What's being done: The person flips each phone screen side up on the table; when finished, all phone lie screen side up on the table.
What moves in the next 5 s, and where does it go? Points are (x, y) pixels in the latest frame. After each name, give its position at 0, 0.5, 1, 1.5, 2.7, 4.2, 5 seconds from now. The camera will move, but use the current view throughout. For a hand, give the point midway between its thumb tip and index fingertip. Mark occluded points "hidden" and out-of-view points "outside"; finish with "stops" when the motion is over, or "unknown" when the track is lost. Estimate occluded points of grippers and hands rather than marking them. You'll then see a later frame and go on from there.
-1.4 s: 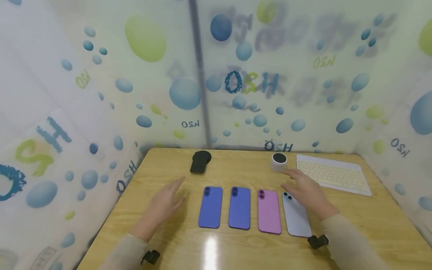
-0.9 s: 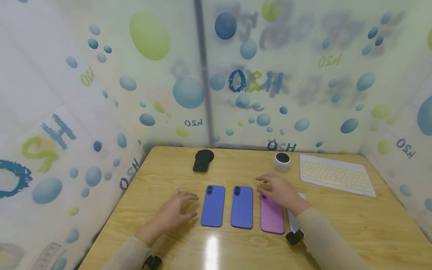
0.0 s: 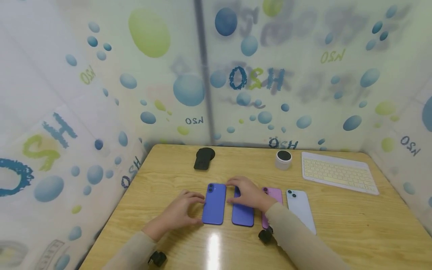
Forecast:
blue phone: (214, 204) (214, 204) (215, 204) (215, 204) (212, 200) (204, 201) (202, 202)
left hand: (201, 213) (202, 212) (202, 211) (203, 210) (206, 209) (198, 203) (191, 204)
right hand: (222, 192) (219, 194) (219, 195) (218, 196) (211, 189) (202, 188) (203, 195)

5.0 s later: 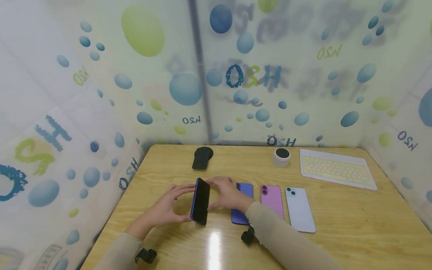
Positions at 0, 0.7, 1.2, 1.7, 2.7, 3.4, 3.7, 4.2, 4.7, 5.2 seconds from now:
left hand: (190, 204) (185, 208) (187, 206) (205, 207) (230, 208) stops
right hand: (202, 195) (202, 196) (207, 194) (231, 194) (248, 197) (248, 196) (247, 197) (246, 194) (244, 190) (237, 187)

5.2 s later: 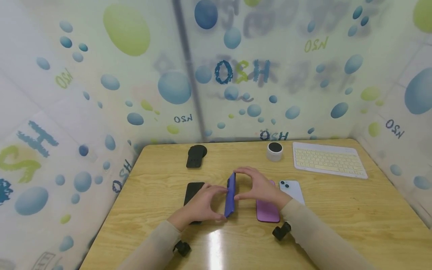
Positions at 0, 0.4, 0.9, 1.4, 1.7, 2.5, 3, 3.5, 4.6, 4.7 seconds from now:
blue phone: (230, 195) (227, 195) (224, 195) (224, 195) (222, 195) (222, 197) stops
left hand: (224, 204) (223, 201) (219, 199) (217, 198) (215, 198) (211, 201) (211, 206) (213, 207) (247, 205) (249, 205)
right hand: (231, 184) (225, 184) (221, 184) (219, 184) (221, 184) (225, 189) (226, 190) (227, 189) (268, 190) (269, 191)

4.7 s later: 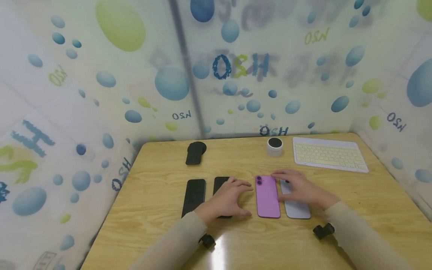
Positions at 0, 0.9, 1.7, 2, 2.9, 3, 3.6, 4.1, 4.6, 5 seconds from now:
pink phone: (268, 197) (266, 197) (265, 197) (264, 197) (260, 193) (258, 193) (255, 191) (251, 191) stops
left hand: (249, 201) (255, 202) (254, 202) (253, 202) (251, 202) (250, 202) (250, 197) (247, 194) (243, 194) (239, 194)
right hand: (270, 187) (270, 190) (269, 188) (269, 188) (263, 181) (261, 180) (252, 178) (247, 179) (246, 179) (250, 182)

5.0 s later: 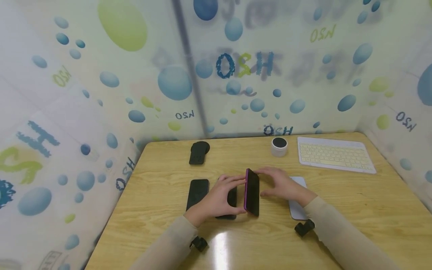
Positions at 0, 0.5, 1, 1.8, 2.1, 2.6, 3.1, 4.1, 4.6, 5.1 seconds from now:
left hand: (243, 195) (244, 199) (244, 204) (251, 204) (262, 206) (277, 205) (287, 207) stops
right hand: (254, 183) (257, 185) (257, 186) (276, 186) (291, 186) (301, 186) (301, 189) (301, 190) (302, 187) (297, 183)

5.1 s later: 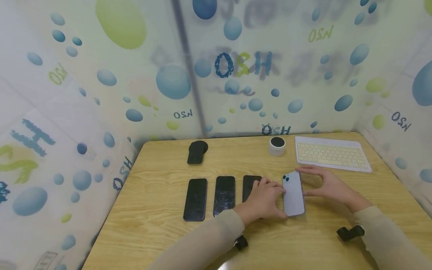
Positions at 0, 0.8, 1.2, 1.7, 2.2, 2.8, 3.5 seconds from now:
pale blue-white phone: (294, 194) (289, 191) (288, 191) (285, 190) (281, 191) (284, 193) (286, 197)
left hand: (285, 205) (288, 199) (287, 198) (283, 197) (277, 196) (276, 198) (276, 204)
right hand: (295, 182) (288, 180) (286, 179) (282, 179) (282, 182) (285, 185) (287, 186)

